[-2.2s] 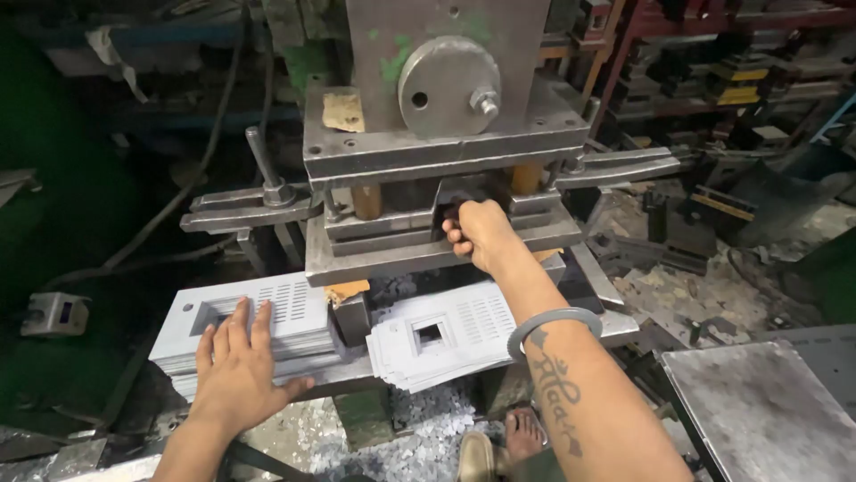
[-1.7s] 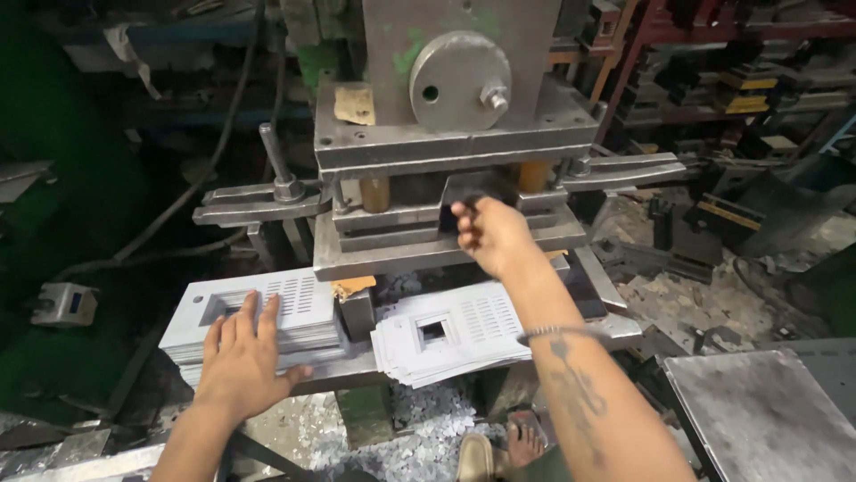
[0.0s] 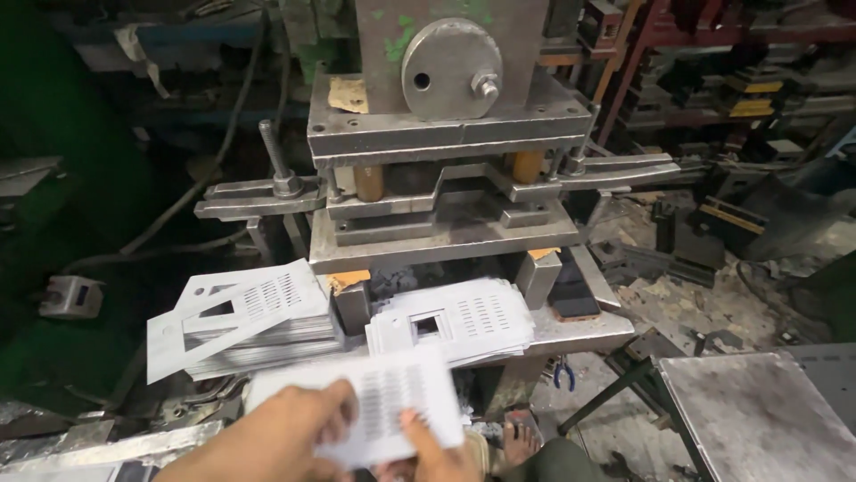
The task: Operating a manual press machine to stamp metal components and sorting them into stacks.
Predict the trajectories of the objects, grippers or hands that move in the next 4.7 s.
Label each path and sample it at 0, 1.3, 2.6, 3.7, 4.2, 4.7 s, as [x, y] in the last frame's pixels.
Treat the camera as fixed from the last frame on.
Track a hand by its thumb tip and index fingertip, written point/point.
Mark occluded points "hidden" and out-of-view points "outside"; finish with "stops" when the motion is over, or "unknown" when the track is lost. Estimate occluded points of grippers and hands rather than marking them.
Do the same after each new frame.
slotted metal plate: [358, 406] [461, 203] [464, 206] [452, 327] stops
slotted metal plate: [235, 316] [235, 316] [235, 316] [454, 286] [465, 210] [463, 203]
left hand: [339, 463]/[343, 413] [307, 387]/[261, 299] [287, 359]/[260, 301] [317, 372]/[282, 283] [302, 381]/[258, 296] [303, 380]/[258, 297]
right hand: [419, 397]/[414, 386] [469, 213]/[457, 208] [468, 212]/[462, 219] [506, 294]/[492, 286] [468, 234]/[455, 241] [476, 210]/[463, 203]

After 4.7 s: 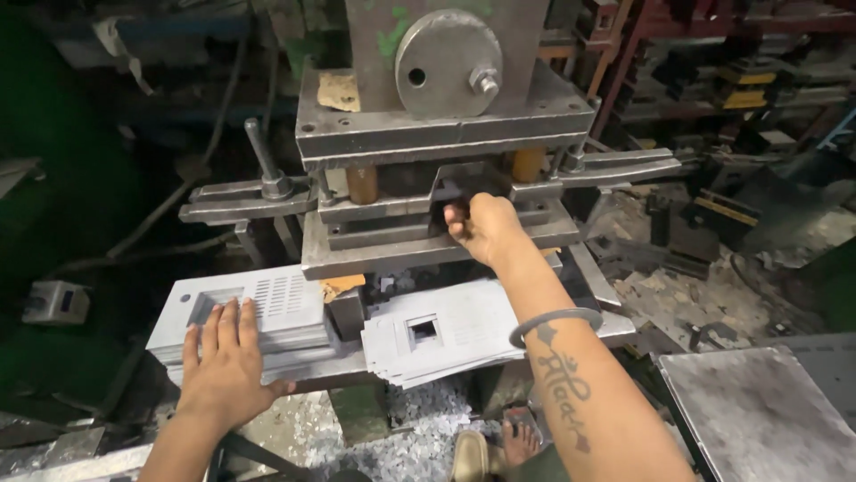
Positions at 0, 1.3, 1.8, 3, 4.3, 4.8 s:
slotted metal plate: [457, 198] [461, 198] [460, 201] [443, 331] stops
slotted metal plate: [238, 305] [238, 305] [238, 305] [164, 230] [221, 384] [409, 340]
left hand: [290, 385]/[241, 299] [299, 383]/[242, 301] [295, 376]/[244, 300] [126, 309]/[130, 277] [215, 426]/[212, 369] [350, 390]/[343, 308]
right hand: [471, 206]/[457, 199] [458, 207]/[449, 213] [463, 210]/[452, 213] [472, 434]/[463, 451] [439, 456]/[430, 464] [449, 353]/[437, 342]

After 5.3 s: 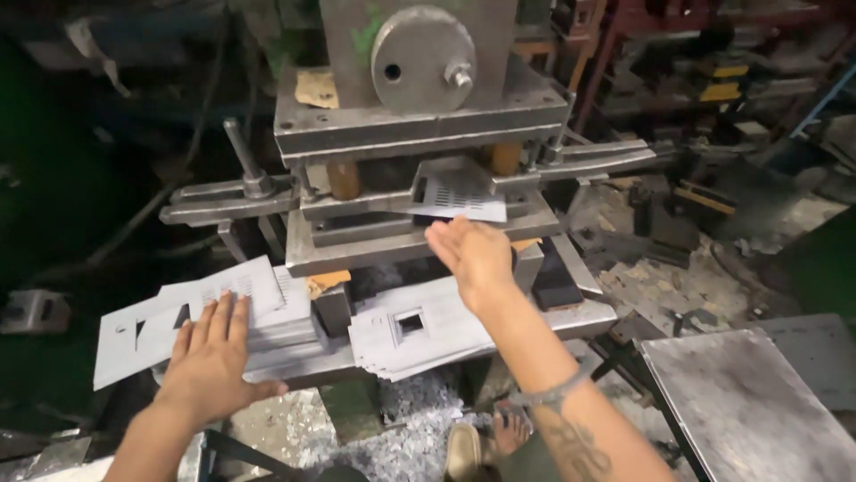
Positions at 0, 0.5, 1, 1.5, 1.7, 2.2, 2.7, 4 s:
slotted metal plate: [452, 201] [441, 191] [443, 192] [442, 196] [441, 198] [419, 252] [430, 334] [430, 334]
slotted metal plate: [191, 316] [191, 316] [191, 316] [191, 316] [191, 316] [191, 316] [252, 333] [430, 285]
left hand: [285, 392]/[235, 296] [291, 390]/[237, 292] [292, 386]/[238, 293] [289, 369]/[240, 291] [288, 370]/[240, 291] [253, 358]/[233, 302] [259, 355]/[271, 317] [303, 376]/[237, 305]
right hand: [460, 215]/[450, 222] [451, 197]/[439, 195] [439, 206]/[432, 204] [442, 206]/[430, 202] [444, 203]/[430, 201] [463, 276]/[457, 283] [401, 381]/[382, 383] [500, 289]/[488, 289]

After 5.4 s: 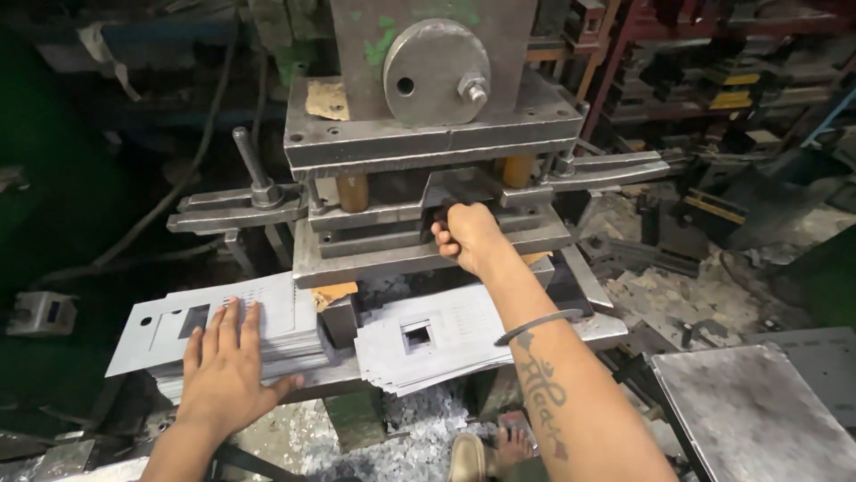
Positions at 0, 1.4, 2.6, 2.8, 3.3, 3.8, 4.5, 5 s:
slotted metal plate: [449, 206] [433, 331] [433, 331] [433, 331] [433, 331] [433, 331] hidden hidden
slotted metal plate: [203, 320] [185, 365] [429, 218] [438, 208] [445, 209] [446, 208] [438, 328] [438, 328]
left hand: [299, 378]/[248, 300] [211, 390]/[223, 347] [290, 387]/[239, 302] [291, 386]/[238, 303] [293, 382]/[242, 303] [289, 375]/[242, 302] [276, 363]/[240, 308] [203, 346]/[209, 320]
right hand: [446, 217]/[440, 217] [454, 394]/[444, 414] [438, 220]/[426, 229] [438, 216]/[429, 223] [445, 215]/[437, 217] [449, 215]/[434, 212] [485, 358]/[474, 373] [473, 440]/[465, 459]

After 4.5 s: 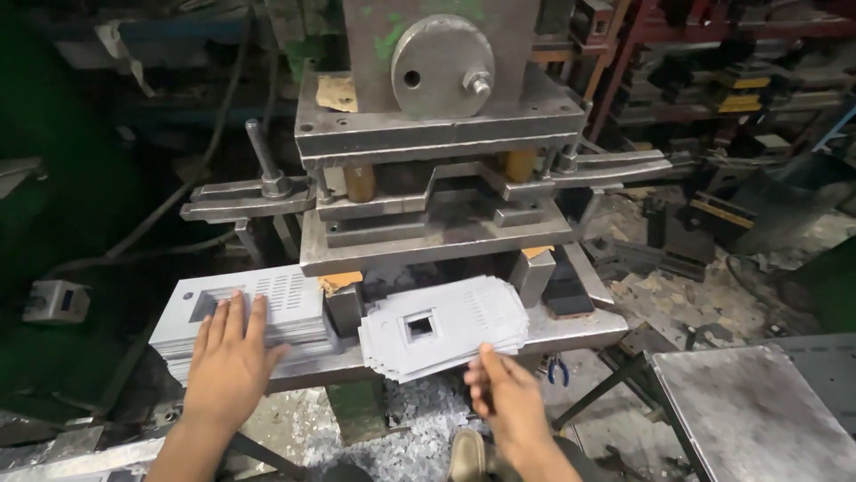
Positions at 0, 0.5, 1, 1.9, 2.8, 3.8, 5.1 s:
slotted metal plate: [238, 303] [240, 301] [324, 413] [456, 207] [457, 200] [452, 309] [440, 323]
slotted metal plate: hidden hidden [241, 302] [241, 302] [241, 302] [239, 310] [198, 314]
left hand: [287, 350]/[254, 296] [219, 331]/[224, 307] outside/[324, 420] [292, 381]/[239, 298] [294, 376]/[238, 299] [229, 357]/[242, 308] [183, 381]/[198, 327]
right hand: [490, 350]/[479, 365] [476, 434]/[468, 452] [399, 443]/[382, 443] [458, 213]/[444, 215] [454, 211]/[446, 212] [493, 338]/[484, 347] unknown

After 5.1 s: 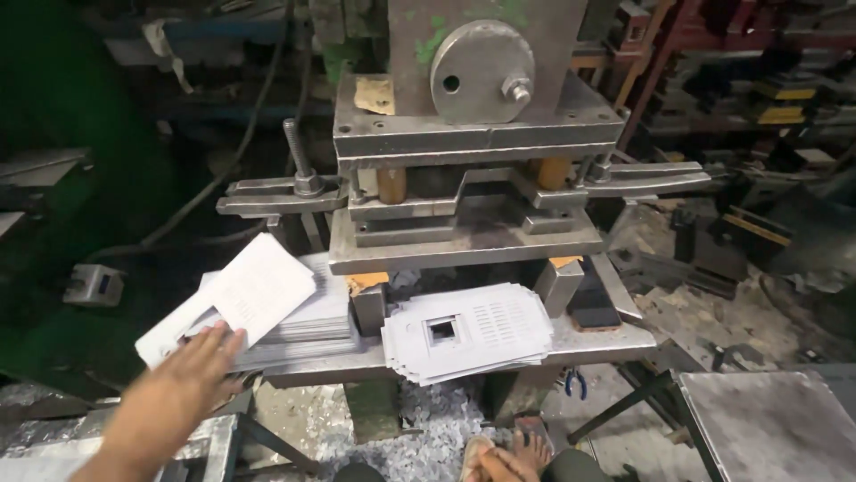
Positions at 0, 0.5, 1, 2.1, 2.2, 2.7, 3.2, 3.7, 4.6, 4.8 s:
slotted metal plate: [230, 305] [215, 314] [259, 311] [489, 203] [481, 209] [483, 209] [482, 210] [480, 209] [473, 244] [469, 314]
left hand: [212, 370]/[229, 318] [189, 361]/[199, 326] [221, 380]/[241, 335] [227, 366]/[250, 302] [221, 360]/[246, 296] [138, 355]/[168, 301] [197, 363]/[239, 314] [260, 351]/[256, 297] [247, 355]/[257, 319] [237, 366]/[252, 327]

